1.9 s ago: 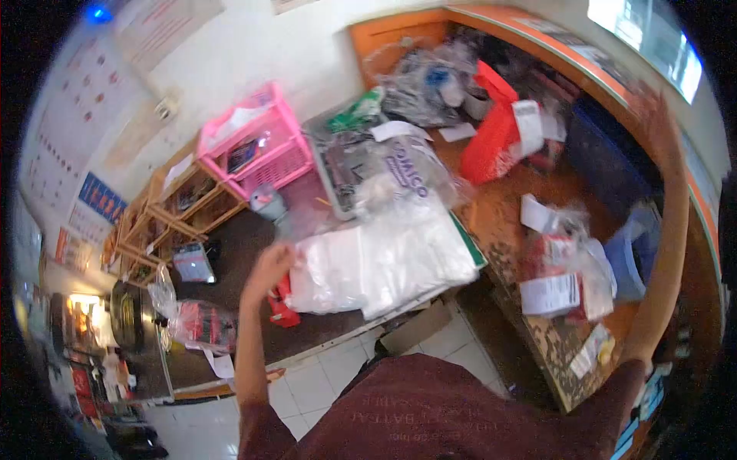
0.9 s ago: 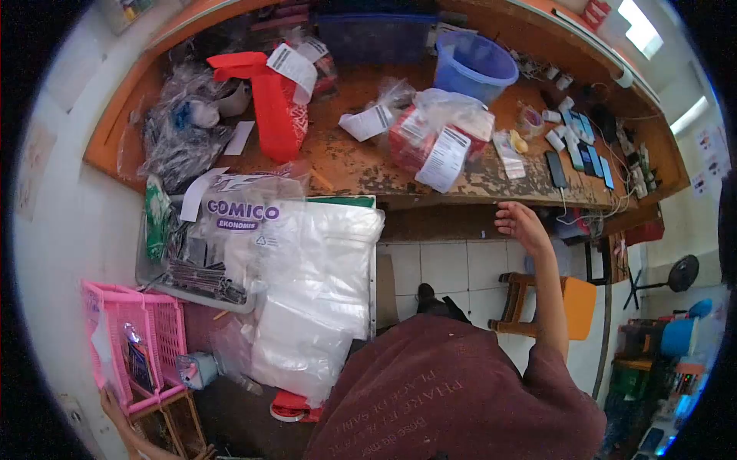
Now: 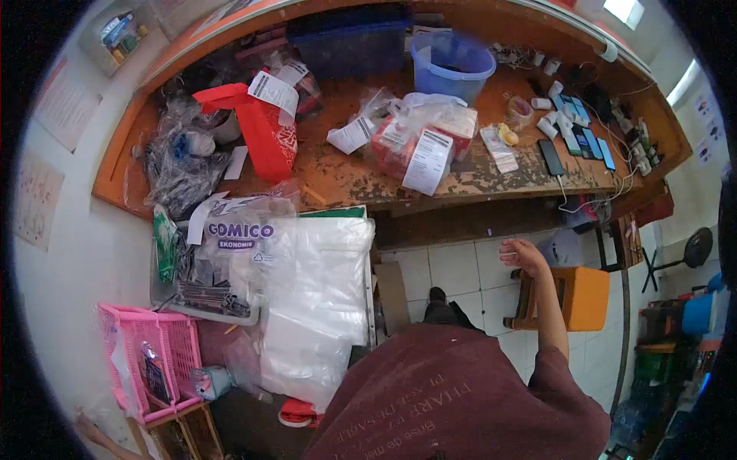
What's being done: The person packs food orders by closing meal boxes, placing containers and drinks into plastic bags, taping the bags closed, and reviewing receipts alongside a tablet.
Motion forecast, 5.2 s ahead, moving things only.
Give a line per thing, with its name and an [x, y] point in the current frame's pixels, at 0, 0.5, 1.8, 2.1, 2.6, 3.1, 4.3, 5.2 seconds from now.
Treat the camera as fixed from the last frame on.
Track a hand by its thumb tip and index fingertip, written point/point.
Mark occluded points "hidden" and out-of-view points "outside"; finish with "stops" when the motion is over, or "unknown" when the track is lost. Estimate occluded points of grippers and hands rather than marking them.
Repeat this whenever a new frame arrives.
small bagged red meal box with receipt: [412, 147] [413, 148] outside outside hidden hidden hidden hidden
clear plastic drink bag: hidden hidden [267, 298] [323, 399] outside outside outside outside
left hand: [121, 403]/[115, 397] [177, 407]/[162, 396] [209, 309]/[205, 292] [282, 450]/[259, 424] outside outside outside outside
right hand: [511, 239]/[504, 243] [439, 133]/[443, 120] outside [363, 282]/[344, 292] outside outside outside outside

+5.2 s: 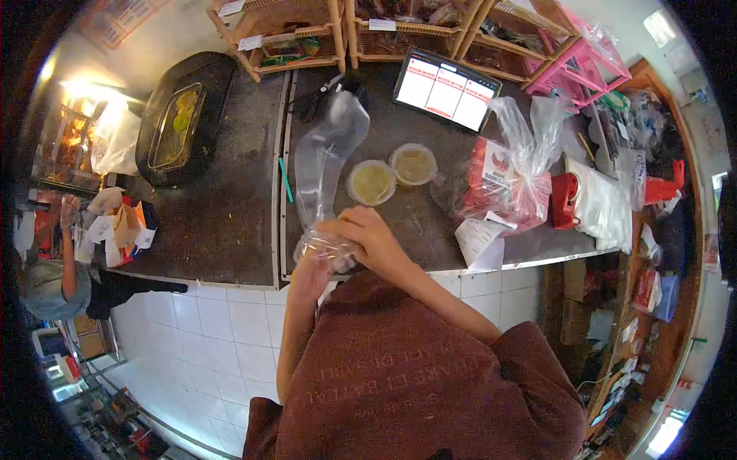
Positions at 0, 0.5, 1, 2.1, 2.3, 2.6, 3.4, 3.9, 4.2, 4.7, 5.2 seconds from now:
clear plastic drink bag: [325, 184] [305, 253] [299, 247] [298, 251] [301, 255] [302, 256] [301, 254] [293, 229] [298, 235] [308, 240] [310, 239]
left hand: [315, 241]/[323, 229] [293, 265]/[299, 252] [295, 273]/[297, 262] [292, 266]/[295, 253] [286, 263]/[296, 254] [291, 263]/[299, 257] [291, 265]/[302, 259] [296, 252]/[306, 247] [294, 256]/[309, 248] [301, 260]/[316, 253] [299, 253]/[316, 242]
right hand: [345, 240]/[328, 225] [406, 102]/[407, 85] [431, 98]/[430, 71] [415, 108]/[414, 82] [414, 112]/[416, 86] [422, 106]/[425, 80] [424, 107]/[430, 86] [323, 237]/[314, 217] [320, 235]/[310, 228] [334, 246]/[319, 241] [336, 238]/[326, 236]

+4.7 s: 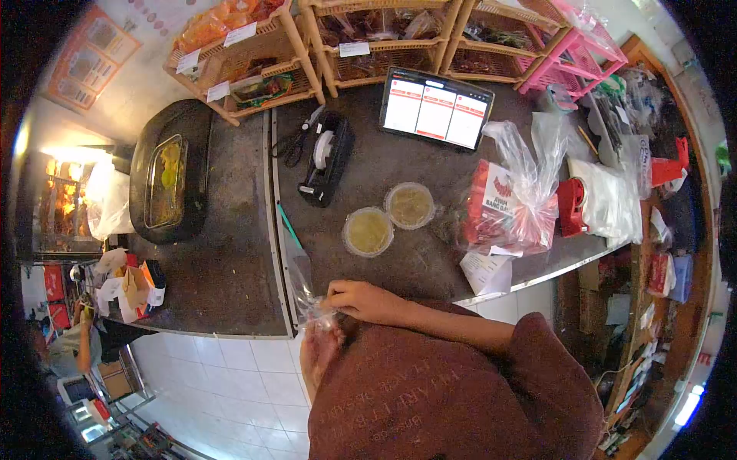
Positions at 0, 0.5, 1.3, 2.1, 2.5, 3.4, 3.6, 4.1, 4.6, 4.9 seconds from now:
clear plastic drink bag: [311, 301] [313, 303] [306, 293] [282, 284] [308, 259] [328, 304] [325, 306] [322, 317] [308, 311] [302, 307]
long white paper receipt: [486, 271] [486, 271] [486, 271] [486, 271] [486, 271] [486, 271] [486, 271] [486, 271] [478, 276] [470, 280]
left hand: [308, 317]/[322, 309] [304, 317]/[320, 302] [283, 310]/[279, 318] [281, 300]/[271, 308] [308, 301]/[271, 291] [296, 320]/[273, 312] [295, 318]/[284, 311] [301, 317]/[296, 308] [286, 311]/[279, 302] [289, 309]/[281, 299]
right hand: [337, 308]/[322, 306] [338, 301]/[328, 299] [327, 279]/[338, 278] [304, 280]/[316, 280] [319, 286]/[316, 280] [355, 306]/[356, 297] [341, 311]/[343, 300] [363, 306]/[374, 286] [475, 294]/[477, 286] [464, 303]/[473, 293]

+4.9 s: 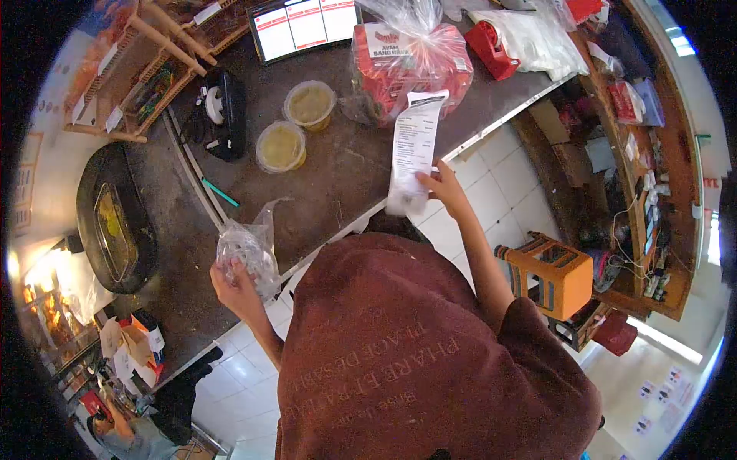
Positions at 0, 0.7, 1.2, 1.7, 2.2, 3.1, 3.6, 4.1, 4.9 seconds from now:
clear plastic drink bag: [249, 253] [262, 238] [263, 202] [280, 198] [275, 210] [289, 199] [287, 204] [288, 168] [279, 240]
sealed cup of yellow drink: [310, 106] [306, 113] [282, 226] [295, 233] [282, 256] [296, 254] [300, 233] [314, 198] [294, 258]
left hand: [235, 259]/[227, 256] [238, 251]/[230, 238] [255, 234]/[245, 217] [262, 260]/[259, 240] [245, 284]/[258, 271] [268, 277]/[270, 276] [236, 300]/[239, 263] [288, 311]/[253, 288] [260, 255]/[284, 230]
right hand: [418, 175]/[425, 164] [305, 115]/[288, 97] [326, 226]/[270, 178] [306, 249]/[307, 185] [300, 276]/[291, 208] [319, 273]/[305, 203] [318, 250]/[318, 177] [315, 237]/[323, 162] [308, 277]/[279, 242]

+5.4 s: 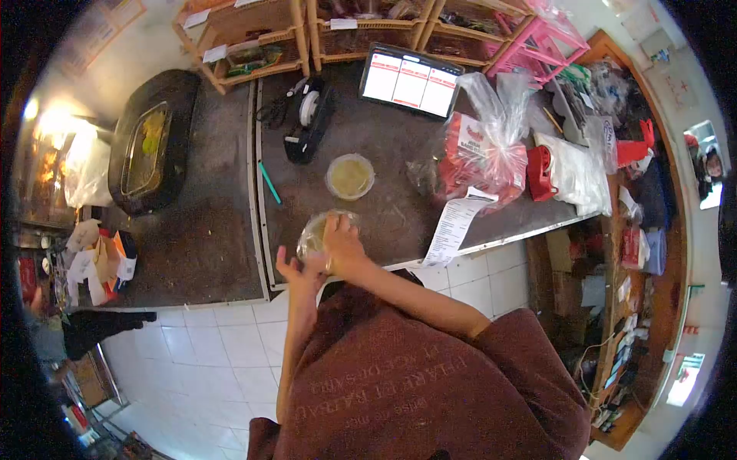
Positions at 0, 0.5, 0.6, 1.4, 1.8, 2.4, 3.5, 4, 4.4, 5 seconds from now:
clear plastic drink bag: [317, 239] [324, 236] [323, 238] [301, 247] [319, 248] [321, 243] [622, 311] [649, 260] [668, 223] [658, 205]
sealed cup of yellow drink: [350, 177] [346, 183] [343, 179] [322, 234] [306, 239] [353, 241] [625, 317] [652, 263] [671, 223] [660, 206]
left hand: [312, 251]/[303, 242] [325, 252]/[307, 242] [313, 250]/[304, 249] [271, 248]/[290, 246] [315, 248]/[289, 236] [265, 249]/[274, 250] [623, 302]/[622, 298] [647, 247]/[643, 245] [668, 227]/[668, 216] [655, 200]/[654, 194]
right hand: [316, 257]/[336, 211] [361, 197]/[328, 167] [350, 201]/[333, 162] [323, 259]/[319, 211] [347, 238]/[340, 218] [336, 206]/[331, 206] [628, 314]/[623, 314] [651, 273]/[648, 275] [672, 234]/[670, 239] [665, 209]/[664, 206]

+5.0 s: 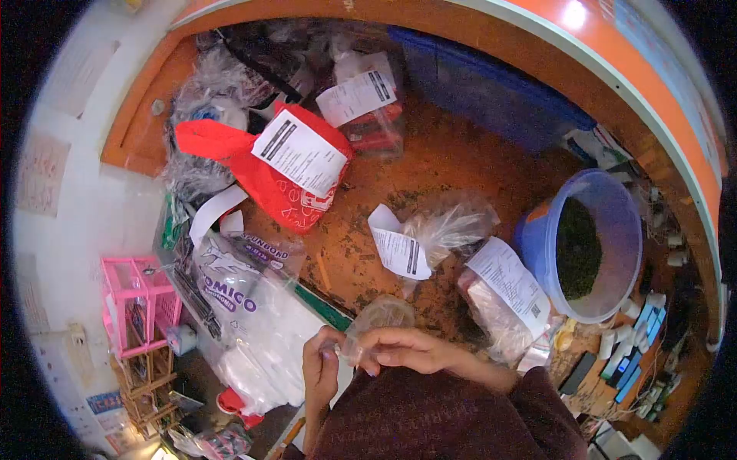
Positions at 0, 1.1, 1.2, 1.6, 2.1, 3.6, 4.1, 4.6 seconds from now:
clear plastic drink bag: [374, 324] [380, 327] [385, 326] [387, 314] [367, 316] [345, 311] [348, 328] [345, 356]
sealed cup of yellow drink: [386, 319] [405, 313] [408, 314] [398, 304] [370, 309] [356, 304] [364, 307] hidden
left hand: [331, 352]/[324, 325] [336, 346]/[306, 316] [340, 343]/[302, 305] [342, 337]/[332, 324] [352, 342]/[337, 337] [328, 334]/[322, 332] [327, 325]/[325, 327] [334, 327]/[335, 318]
right hand: [377, 361]/[356, 365] [345, 328]/[343, 319] [350, 324]/[348, 318] [358, 330]/[359, 319] [470, 285]/[476, 269] [335, 336]/[328, 319] [348, 349]/[343, 340] [352, 354]/[324, 339]

